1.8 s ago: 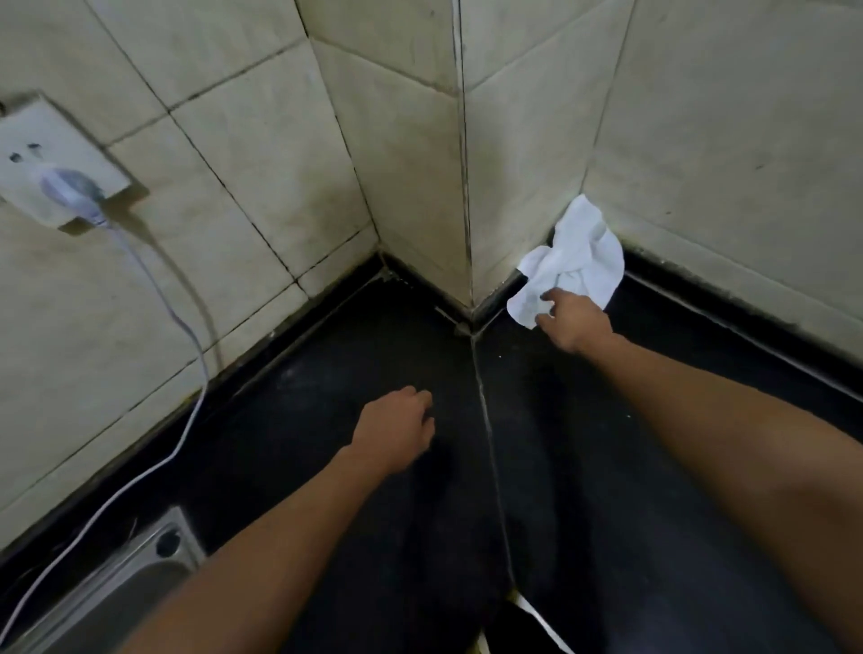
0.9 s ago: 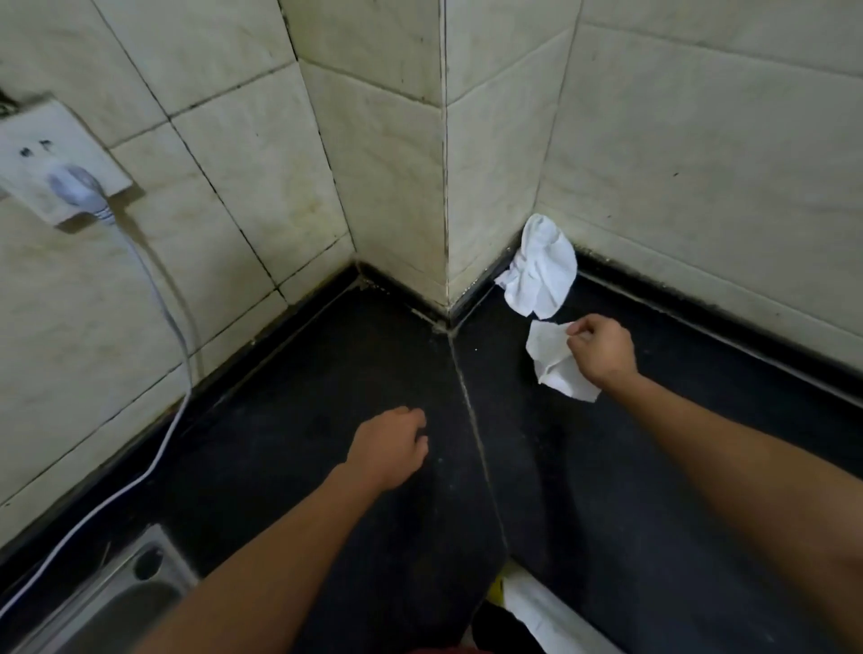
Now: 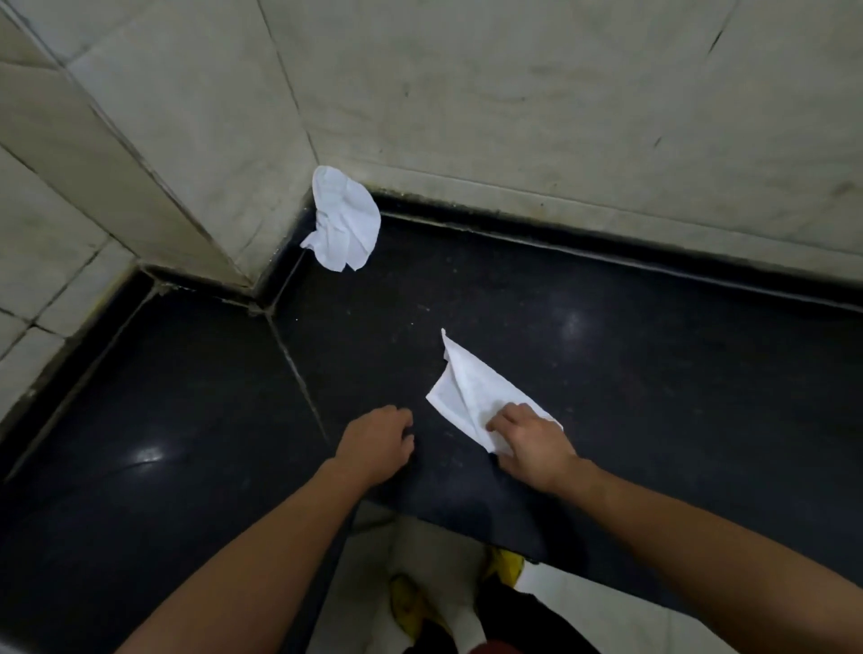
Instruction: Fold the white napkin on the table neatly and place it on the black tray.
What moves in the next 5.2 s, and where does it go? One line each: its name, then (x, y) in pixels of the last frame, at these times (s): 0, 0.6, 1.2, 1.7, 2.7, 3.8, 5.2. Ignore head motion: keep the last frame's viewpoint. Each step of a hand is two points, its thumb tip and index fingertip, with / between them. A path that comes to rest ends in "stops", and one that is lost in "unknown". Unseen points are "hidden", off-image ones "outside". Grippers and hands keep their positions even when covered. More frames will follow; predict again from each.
white napkin: (479, 394) (508, 408) (511, 390) (505, 398) (504, 392) (505, 390) (463, 388)
left hand: (412, 427)/(407, 420) (454, 401)/(456, 396) (457, 393)/(452, 397) (448, 443)/(452, 439) (442, 362)/(444, 362) (446, 400)/(448, 401) (375, 403)/(375, 392)
right hand: (498, 452)/(490, 424) (545, 375)/(549, 386) (562, 371)/(563, 365) (563, 524)/(550, 483) (567, 381)/(570, 382) (576, 400)/(576, 403) (426, 389)/(443, 391)

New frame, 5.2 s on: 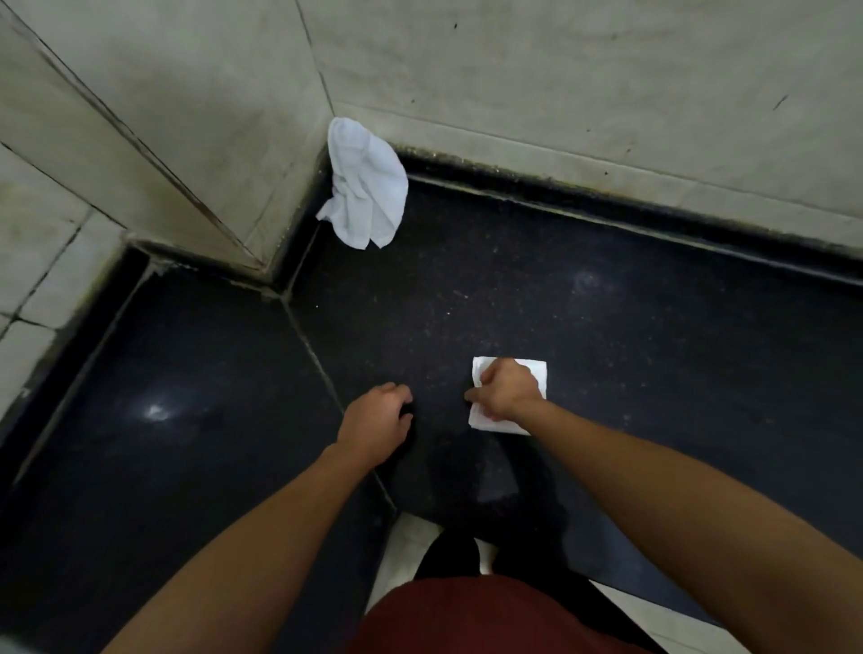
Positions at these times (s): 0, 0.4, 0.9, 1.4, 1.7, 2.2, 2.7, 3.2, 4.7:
white napkin: (508, 395) (508, 394) (517, 397) (512, 395) (508, 399) (570, 388) outside outside hidden
left hand: (410, 411)/(409, 397) (485, 403)/(491, 376) (484, 407)/(492, 382) (463, 397)/(469, 373) (423, 400)/(427, 378) (469, 365)/(474, 349) (819, 480)/(814, 459) outside outside
right hand: (466, 395)/(486, 398) (528, 430)/(526, 428) (537, 373)/(535, 366) (521, 356)/(522, 342) (503, 374)/(505, 355) (570, 382)/(581, 377) outside outside unknown

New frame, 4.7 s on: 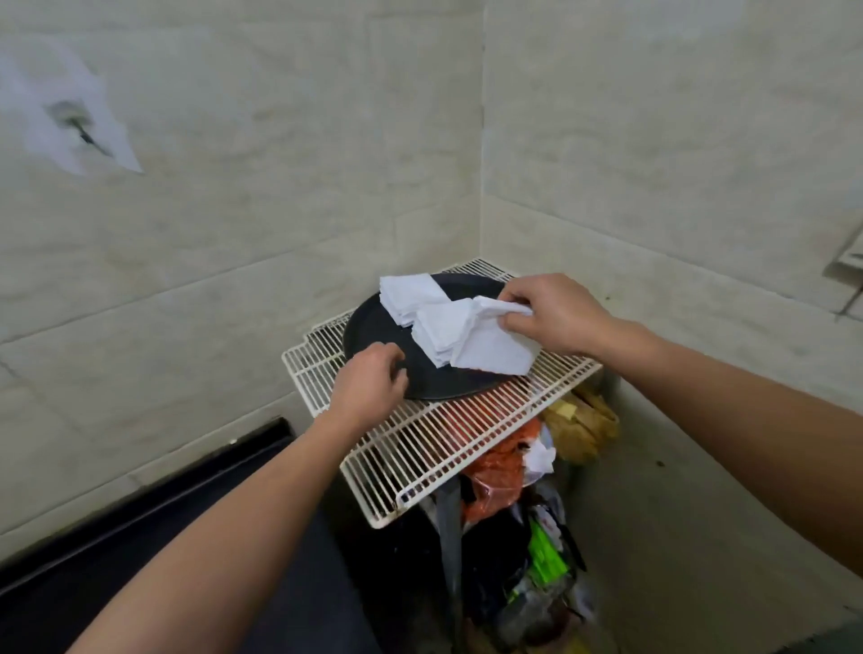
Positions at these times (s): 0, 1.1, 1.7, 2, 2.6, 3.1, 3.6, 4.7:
white napkin: (495, 338) (420, 275) (417, 283) (411, 291) (420, 276) (420, 276) hidden hidden
left hand: (405, 366)/(402, 355) (410, 296)/(397, 291) (400, 289)/(398, 277) (397, 294)/(392, 285) (362, 306)/(356, 303) (157, 612)/(139, 602) unknown
right hand: (500, 317)/(497, 313) (405, 262)/(403, 259) (422, 272)/(415, 263) (422, 287)/(414, 271) (413, 265)/(411, 261) (235, 463)/(241, 456) outside unknown

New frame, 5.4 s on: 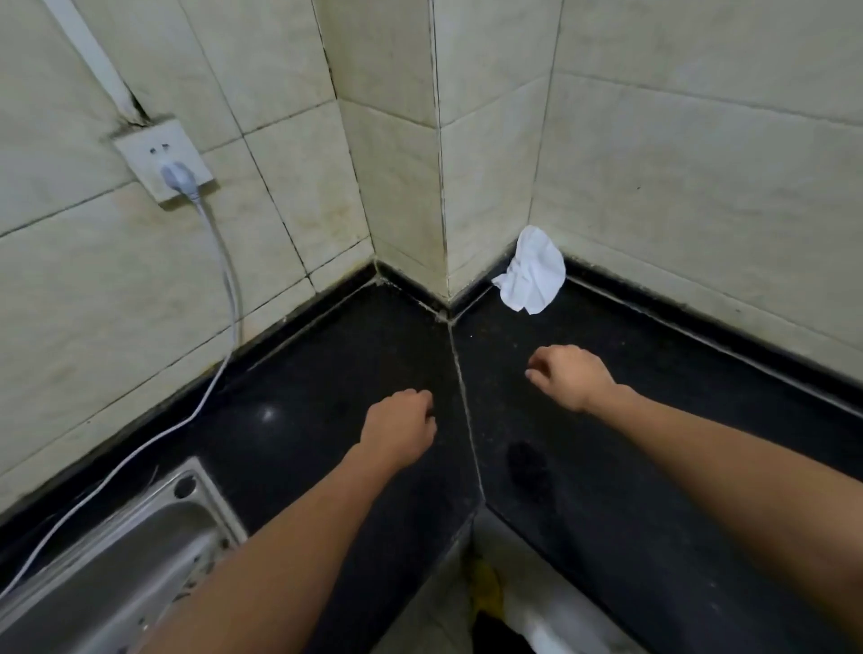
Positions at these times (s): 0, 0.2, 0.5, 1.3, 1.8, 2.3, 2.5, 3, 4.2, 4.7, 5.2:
white napkin: (538, 268) (538, 268) (540, 273) (546, 329) (589, 425) (608, 483) (606, 487) (588, 485) stops
white napkin: (512, 289) (512, 289) (512, 289) (508, 306) (519, 329) stops
left hand: (435, 412)/(429, 405) (429, 385)/(425, 380) (440, 356)/(435, 356) (437, 367)/(435, 367) (473, 430)/(472, 428) (574, 450)/(562, 442) (579, 450)/(570, 449) (533, 489)/(526, 489) (532, 453)/(522, 455) (541, 425)/(535, 423) (539, 473)/(539, 474)
right hand: (527, 370)/(532, 368) (514, 346)/(518, 345) (528, 307)/(539, 307) (549, 336)/(544, 342) (623, 460)/(627, 456) (677, 493)/(684, 485) (659, 452)/(668, 441) (666, 459)/(668, 452) (673, 505)/(673, 503) (670, 478)/(673, 470) (659, 530)/(665, 534)

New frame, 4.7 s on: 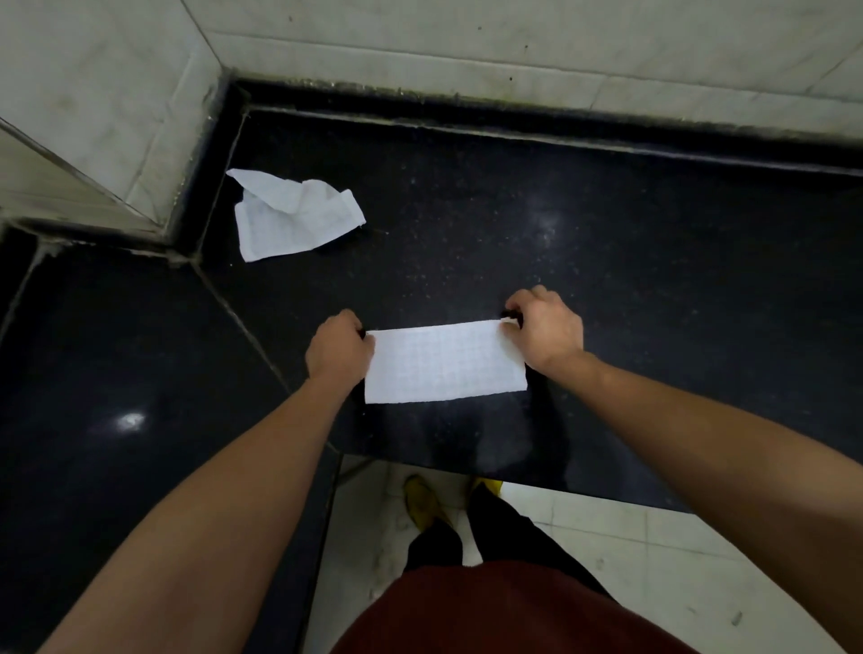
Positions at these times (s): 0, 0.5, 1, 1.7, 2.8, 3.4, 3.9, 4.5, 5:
white napkin: (445, 363) (444, 363) (446, 361) (401, 366) (408, 377) (570, 367) outside outside outside
left hand: (366, 336)/(360, 335) (385, 393)/(387, 392) (377, 386)/(378, 362) (295, 430)/(294, 410) (331, 427)/(328, 397) (446, 371)/(450, 349) outside outside outside
right hand: (511, 320)/(512, 308) (517, 379)/(523, 377) (496, 345)/(505, 348) (353, 373)/(367, 348) (398, 360)/(398, 347) (579, 349)/(588, 340) outside outside unknown

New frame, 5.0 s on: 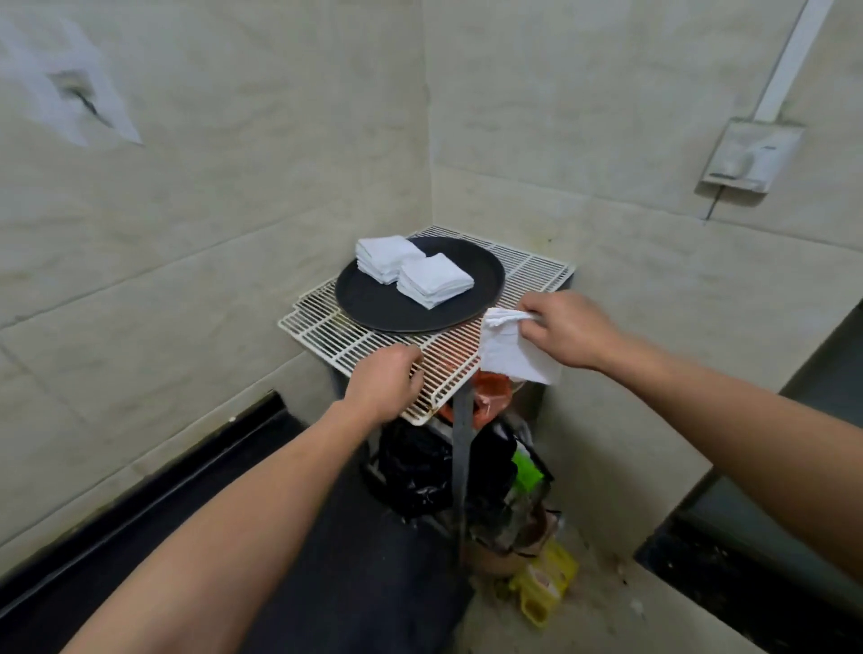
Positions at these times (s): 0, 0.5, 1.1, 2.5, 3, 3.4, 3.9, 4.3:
white napkin: (516, 347) (513, 263) (449, 252) (429, 274) (429, 274) hidden hidden hidden
left hand: (420, 368)/(416, 362) (454, 296)/(446, 285) (440, 263)/(426, 257) (392, 299)/(378, 292) outside unknown
right hand: (521, 320)/(526, 325) (511, 238)/(504, 240) (438, 228)/(435, 228) (428, 236)/(419, 232) (326, 510)/(306, 506) outside unknown

